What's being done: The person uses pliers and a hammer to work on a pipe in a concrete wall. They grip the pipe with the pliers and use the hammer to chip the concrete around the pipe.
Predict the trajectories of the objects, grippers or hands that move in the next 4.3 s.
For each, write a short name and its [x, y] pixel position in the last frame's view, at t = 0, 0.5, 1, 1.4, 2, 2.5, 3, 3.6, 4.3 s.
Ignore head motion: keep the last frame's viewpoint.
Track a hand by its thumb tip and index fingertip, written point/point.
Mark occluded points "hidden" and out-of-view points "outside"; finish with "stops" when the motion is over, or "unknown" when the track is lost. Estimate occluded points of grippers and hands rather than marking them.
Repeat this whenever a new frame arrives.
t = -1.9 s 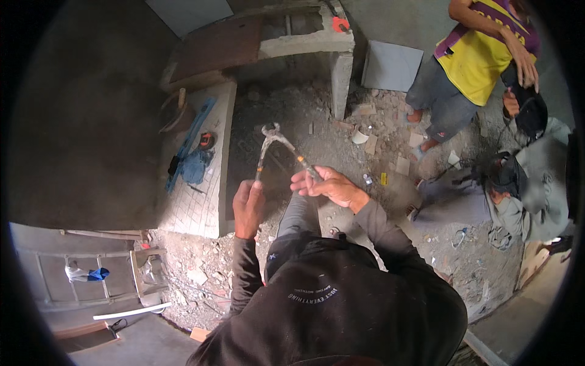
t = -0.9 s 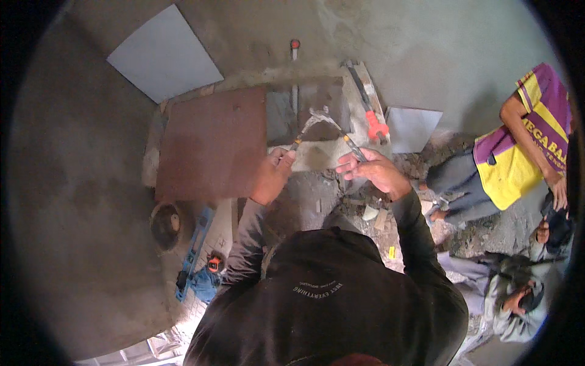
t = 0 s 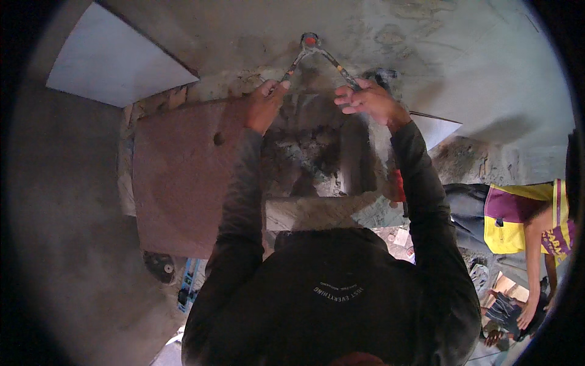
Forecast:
metal pliers with orange-banded handles: [312, 56] [310, 57] [310, 57] [313, 67] [314, 70] [309, 64] [308, 66] [312, 64] [300, 58]
left hand: [284, 83]/[282, 90] [282, 86]/[284, 95] [284, 87]/[286, 96] [289, 99]/[288, 104] [298, 106]/[296, 112] [281, 91]/[278, 93] [283, 89]/[276, 95] [288, 93]/[284, 96] [270, 76]/[263, 79]
right hand: [350, 97]/[341, 84] [349, 103]/[342, 97] [348, 101]/[343, 97] [349, 109]/[349, 103] [342, 114]/[345, 107] [336, 110]/[339, 101] [334, 111]/[334, 104] [345, 107]/[335, 95] [316, 120]/[321, 110]

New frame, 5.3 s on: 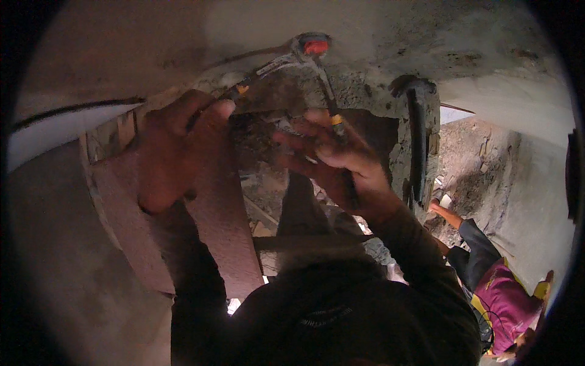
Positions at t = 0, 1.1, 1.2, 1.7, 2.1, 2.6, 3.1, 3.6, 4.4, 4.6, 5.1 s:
metal pliers with orange-banded handles: [297, 66] [282, 70] [281, 69] [268, 67] [259, 63] [264, 63] [265, 62] [246, 67] [228, 63] [224, 61] [226, 57]
left hand: [228, 108]/[212, 112] [250, 166]/[221, 104] [253, 151]/[220, 92] [239, 146]/[220, 89] [232, 127]/[193, 87] [214, 121]/[196, 73] [209, 113]/[195, 65] [199, 110]/[195, 62] [207, 99]/[203, 53] [193, 99]/[188, 55] [194, 102]/[185, 57]
right hand: [325, 152]/[313, 117] [279, 58]/[241, 67] [273, 58]/[240, 71] [257, 58]/[231, 71] [259, 53]/[224, 66] [253, 53]/[225, 65] [252, 49]/[221, 63] [330, 104]/[329, 91] [394, 226]/[401, 218] [409, 236]/[416, 229] [403, 217]/[408, 208]

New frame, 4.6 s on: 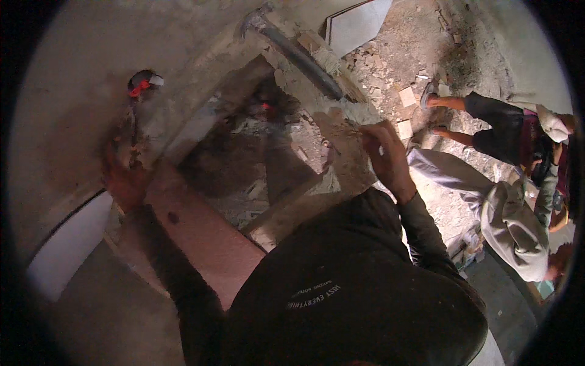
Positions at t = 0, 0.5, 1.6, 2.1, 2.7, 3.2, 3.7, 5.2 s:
metal pliers with orange-banded handles: [133, 124] [135, 120] [143, 119] [147, 117] [149, 116] [149, 114] [146, 117] [141, 123]
right hand: [366, 141]/[364, 129] [340, 126]/[333, 115] [235, 54]/[226, 45] [236, 48]/[235, 40] [202, 80]/[195, 71] [197, 94]/[184, 85] [212, 104]/[189, 99] [220, 114]/[196, 108]

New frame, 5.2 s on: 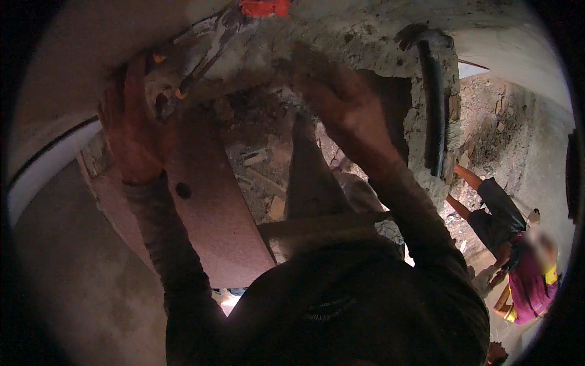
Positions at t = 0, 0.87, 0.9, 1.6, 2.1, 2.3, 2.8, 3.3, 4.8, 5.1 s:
metal pliers with orange-banded handles: [199, 50] [169, 44] [173, 46] [222, 36] [222, 45] [223, 43] [220, 45] [219, 46] [221, 41] [217, 39]
left hand: [159, 99]/[143, 52] [161, 88]/[139, 50] [162, 87]/[141, 49] [170, 88]/[156, 40] [166, 93]/[153, 43] [164, 94]/[150, 45] [167, 99]/[150, 46] [166, 98]/[152, 46] [182, 94]/[155, 46] [175, 96]/[152, 46]
right hand: [324, 107]/[302, 81] [407, 217]/[414, 201] [411, 218]/[417, 202] [345, 20]/[337, 6] outside outside [330, 0]/outside [330, 2]/outside outside/[307, 7] outside/[317, 14]

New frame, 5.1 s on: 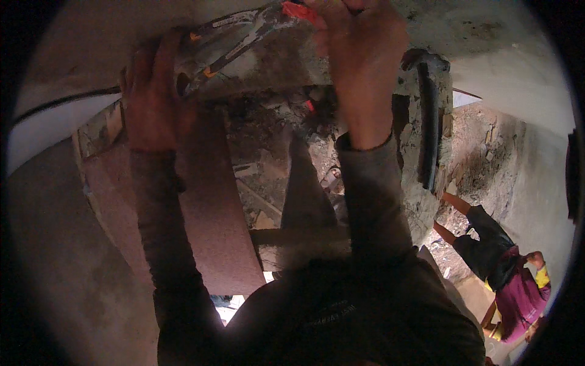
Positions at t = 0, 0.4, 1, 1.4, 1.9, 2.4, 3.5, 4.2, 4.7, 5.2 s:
metal pliers with orange-banded handles: [239, 37] [240, 36] [241, 38] [243, 38] [244, 38] [250, 36] [251, 43] [250, 45] [246, 47] [244, 49]
claw hammer with black handle: [429, 114] [429, 114] [429, 114] [429, 114] [429, 114] [429, 114] [422, 113] [369, 52] [367, 55] [367, 63]
left hand: [189, 84]/[181, 29] [185, 83]/[179, 29] [192, 84]/[181, 30] [192, 85]/[182, 31] [183, 80]/[183, 32] [189, 78]/[186, 27] [196, 87]/[184, 35] [193, 92]/[184, 31] [194, 91]/[182, 33] [203, 89]/[177, 37]
right hand: outside/[335, 25] outside/[337, 17] [368, 38]/[380, 31] [328, 19]/[330, 6] [309, 3]/outside outside/[327, 6] [424, 138]/[438, 113] [402, 69]/[399, 37] [404, 68]/[400, 44] [399, 60]/[397, 37]

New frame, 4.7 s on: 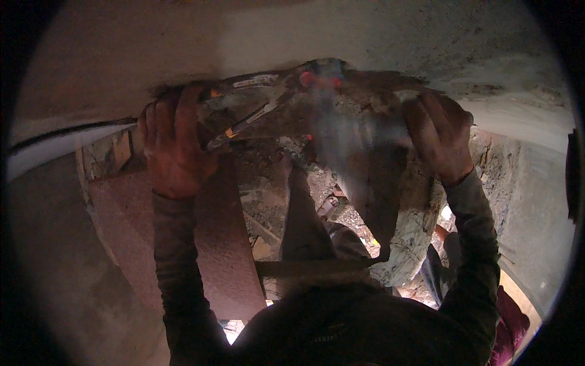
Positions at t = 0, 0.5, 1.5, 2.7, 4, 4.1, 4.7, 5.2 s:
metal pliers with orange-banded handles: [260, 98] [257, 99] [260, 99] [250, 94] [235, 85] [237, 85] [262, 81] [245, 75]
claw hammer with black handle: [375, 128] [373, 136] [431, 186] [438, 140] [416, 144] [416, 145] [414, 142] [424, 168]
left hand: [207, 136]/[198, 81] [216, 134]/[192, 83] [225, 155]/[226, 132] [206, 118]/[188, 89] [202, 113]/[179, 78] [203, 111]/[180, 80] [208, 106]/[192, 73] [208, 103]/[190, 73]
right hand: [405, 124]/[404, 106] [401, 116]/[402, 98] [430, 206]/[440, 190] [445, 153]/[451, 142] [427, 184]/[437, 164] [429, 185]/[438, 165] [428, 183]/[434, 162] [390, 234]/[392, 226]

